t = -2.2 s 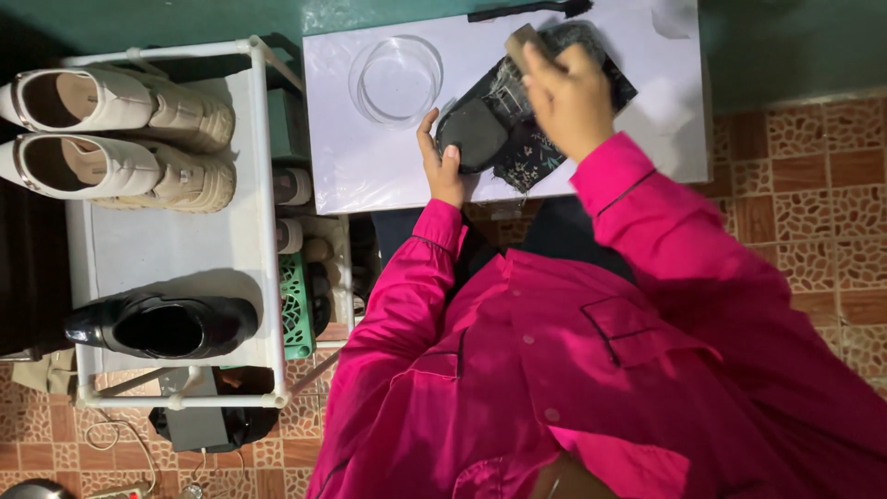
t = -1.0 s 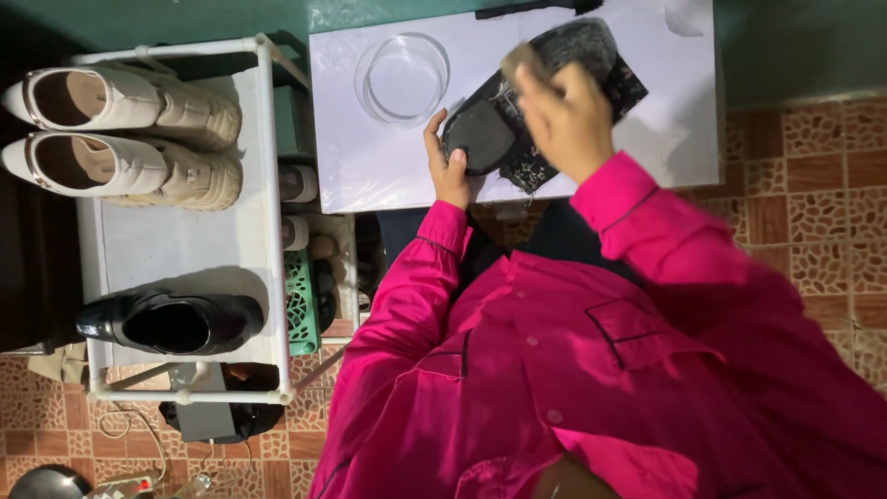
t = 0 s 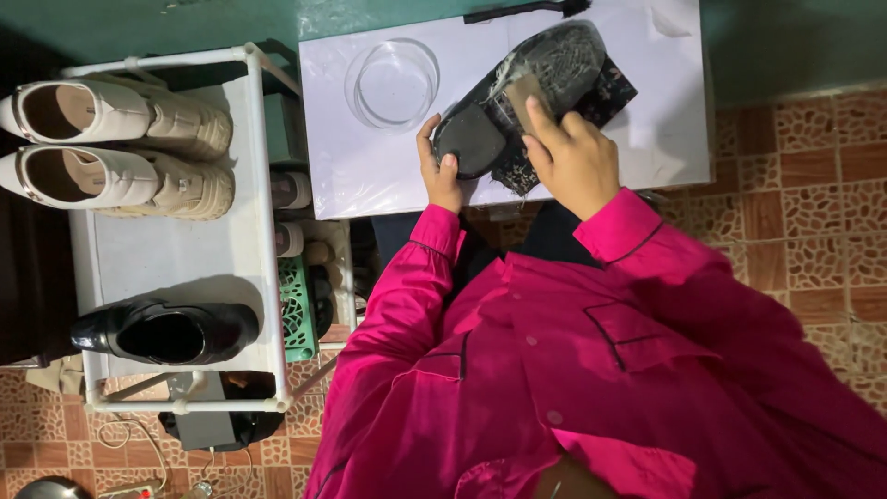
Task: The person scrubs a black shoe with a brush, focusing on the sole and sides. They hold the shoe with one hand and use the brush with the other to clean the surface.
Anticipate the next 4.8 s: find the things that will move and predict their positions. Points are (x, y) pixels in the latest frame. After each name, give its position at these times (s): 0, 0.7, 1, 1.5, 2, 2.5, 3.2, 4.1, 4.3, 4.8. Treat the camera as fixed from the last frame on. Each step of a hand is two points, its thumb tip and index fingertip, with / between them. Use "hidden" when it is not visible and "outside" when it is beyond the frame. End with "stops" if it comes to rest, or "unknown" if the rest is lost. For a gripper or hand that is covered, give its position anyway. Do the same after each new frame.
wooden scrub brush: (531, 105) (511, 122) (489, 95) (491, 100) (492, 101) (501, 92) (512, 67) (544, 64) (530, 108) (541, 119)
left hand: (449, 154)/(435, 114) (448, 155)/(432, 115) (451, 157)/(432, 117) (458, 163)/(436, 122) (460, 165)/(440, 124) (463, 166)/(441, 123) (462, 164)/(440, 121) (459, 159)/(441, 121) (460, 157)/(438, 117) (452, 145)/(439, 113)
right hand: (529, 138)/(528, 104) (523, 153)/(511, 120) (500, 126)/(494, 92) (503, 133)/(496, 100) (508, 127)/(496, 98) (511, 112)/(499, 81) (516, 99)/(511, 65) (547, 89)/(555, 49) (536, 141)/(533, 108) (537, 153)/(539, 120)

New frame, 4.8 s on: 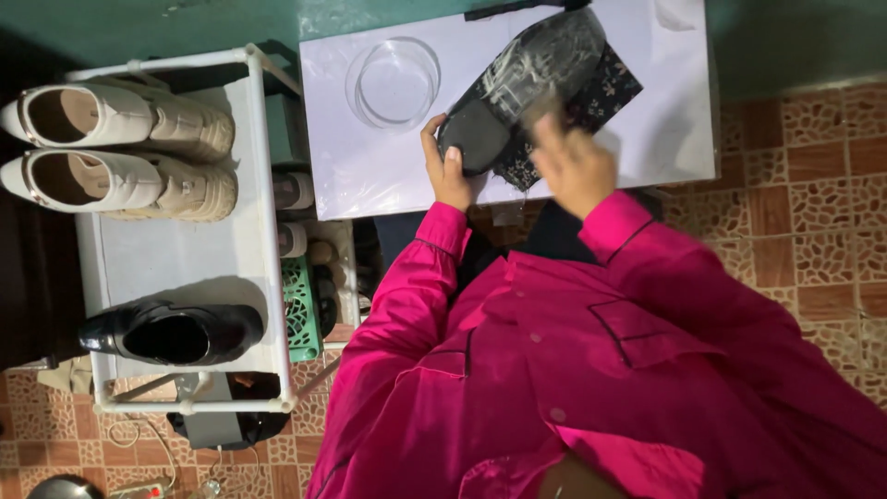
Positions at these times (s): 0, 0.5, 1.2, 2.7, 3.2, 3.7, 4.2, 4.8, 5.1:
wooden scrub brush: (543, 118) (551, 109) (573, 84) (560, 60) (549, 84) (576, 71) (493, 135) (459, 161) (467, 152)
left hand: (454, 145)/(441, 113) (450, 143)/(439, 113) (456, 152)/(445, 120) (465, 158)/(449, 119) (459, 156)/(446, 120) (462, 157)/(448, 121) (448, 154)/(444, 116) (441, 141)/(451, 125) (424, 144)/(440, 116)
right hand: (539, 152)/(541, 119) (545, 138)/(559, 101) (575, 109)/(589, 73) (559, 96)/(562, 53) (557, 107)/(553, 69) (571, 99)/(581, 56) (498, 171)/(488, 136) (470, 190)/(453, 170) (486, 184)/(465, 157)

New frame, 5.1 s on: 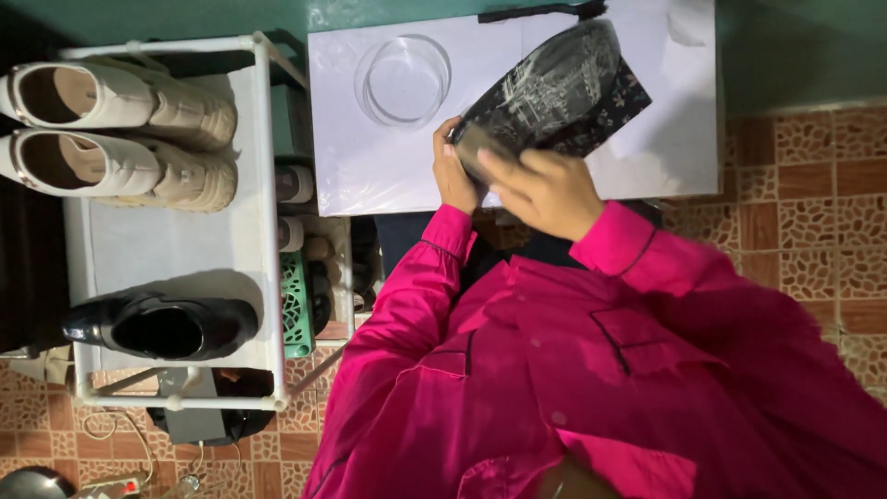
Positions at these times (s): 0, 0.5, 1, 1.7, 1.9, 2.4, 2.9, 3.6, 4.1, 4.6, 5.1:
wooden scrub brush: (484, 152) (545, 109) (536, 125) (525, 99) (534, 124) (527, 115) (541, 149) (516, 123) (552, 132) (554, 126) (554, 125)
left hand: (437, 143)/(454, 115) (454, 150)/(463, 124) (451, 151)/(463, 120) (449, 147)/(461, 119) (451, 150)/(462, 120) (446, 147)/(460, 118) (445, 148)/(458, 121) (411, 135)/(396, 126) (403, 135)/(396, 132) (398, 137)/(399, 133) (399, 143)/(398, 136)
right hand: (500, 187)/(481, 158) (552, 138)/(559, 89) (545, 147)/(542, 108) (537, 130)/(537, 95) (538, 164)/(541, 123) (535, 149)/(533, 107) (557, 180)/(553, 137) (526, 157)/(524, 116) (563, 166)/(569, 128) (564, 159)/(571, 120) (566, 156)/(573, 121)

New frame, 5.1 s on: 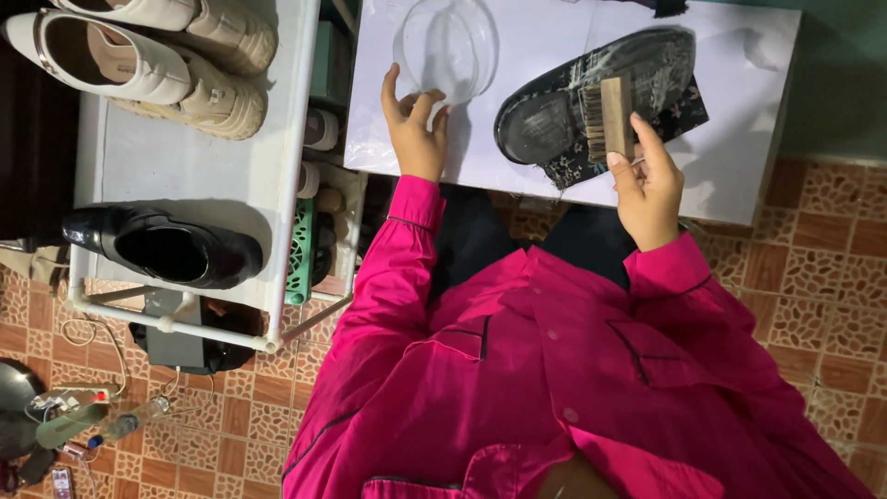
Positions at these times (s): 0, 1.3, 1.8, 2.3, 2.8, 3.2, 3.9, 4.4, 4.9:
black leather shoe: (596, 94) (634, 82) (637, 98) (637, 97) (641, 88) (642, 93) (645, 79) stops
wooden scrub brush: (611, 119) (742, 88) (679, 98) (651, 106) (620, 128) (640, 108) (593, 131) (631, 97) (610, 121)
left hand: (443, 106)/(445, 98) (566, 127)/(555, 78) (565, 150)/(551, 99) (560, 149)/(545, 96) (555, 151)/(563, 126) (556, 153)/(562, 130) (554, 155)/(559, 131) (549, 147)/(558, 123) (543, 139)/(553, 121)
right hand: (616, 154)/(633, 119) (747, 129)/(780, 55) (681, 132)/(702, 77) (661, 141)/(677, 89) (616, 157)/(628, 118) (644, 129)/(654, 99) (553, 141)/(567, 108) (621, 107)/(615, 74) (588, 119)/(599, 131)

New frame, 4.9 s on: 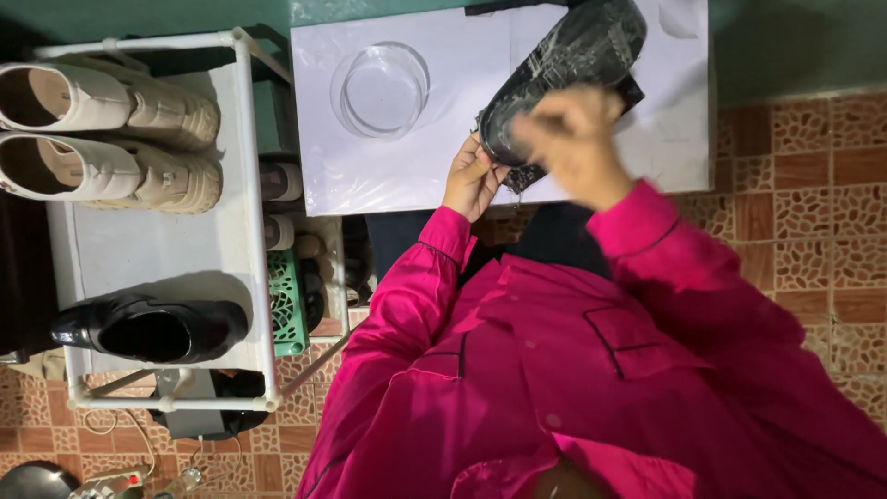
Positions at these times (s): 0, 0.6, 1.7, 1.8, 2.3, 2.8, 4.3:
black leather shoe: (561, 79) (559, 78) (569, 91) (569, 85) (569, 94) (567, 109) (573, 110)
wooden scrub brush: (538, 128) (554, 131) (559, 95) (548, 103) (548, 94) (555, 103) (578, 90)
left hand: (487, 152)/(494, 133) (481, 149)/(490, 132) (501, 160)/(504, 131) (500, 162)/(502, 129) (506, 169)/(507, 138) (516, 172)/(513, 142) (518, 171)/(515, 136)
right hand: (516, 130)/(530, 138) (539, 138)/(540, 122) (549, 107)/(544, 83) (534, 111)/(525, 98) (520, 105)/(523, 100) (540, 114)/(537, 103) (568, 98)/(569, 86)

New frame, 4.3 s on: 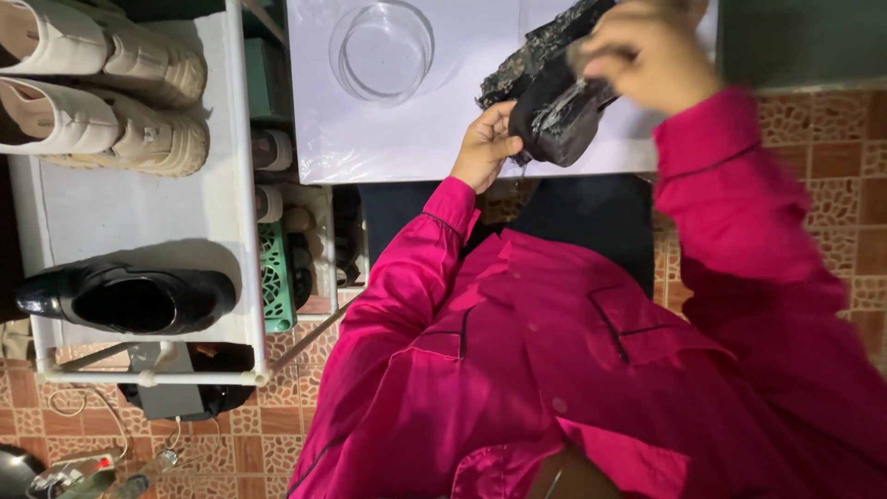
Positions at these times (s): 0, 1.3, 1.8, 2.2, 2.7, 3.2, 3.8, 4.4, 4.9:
black leather shoe: (585, 79) (598, 73) (576, 44) (565, 42) (564, 40) (571, 36) (580, 50) stops
wooden scrub brush: (596, 54) (560, 121) (726, 22) (581, 72) (561, 70) (565, 72) (557, 62) (563, 45) (551, 58)
left hand: (525, 141)/(523, 105) (530, 149)/(527, 116) (507, 113)/(518, 92) (486, 108)/(511, 96) (486, 106)/(513, 97) (494, 108)/(516, 97) (504, 117)/(517, 99) (506, 115)/(518, 104) (503, 109)/(518, 99)
right hand: (585, 62)/(587, 49) (548, 132)/(540, 140) (730, 32)/(743, 10) (593, 75)/(579, 61) (542, 92)/(544, 91) (555, 89)/(540, 93) (572, 64)/(526, 58) (570, 53)/(531, 38) (547, 74)/(515, 61)

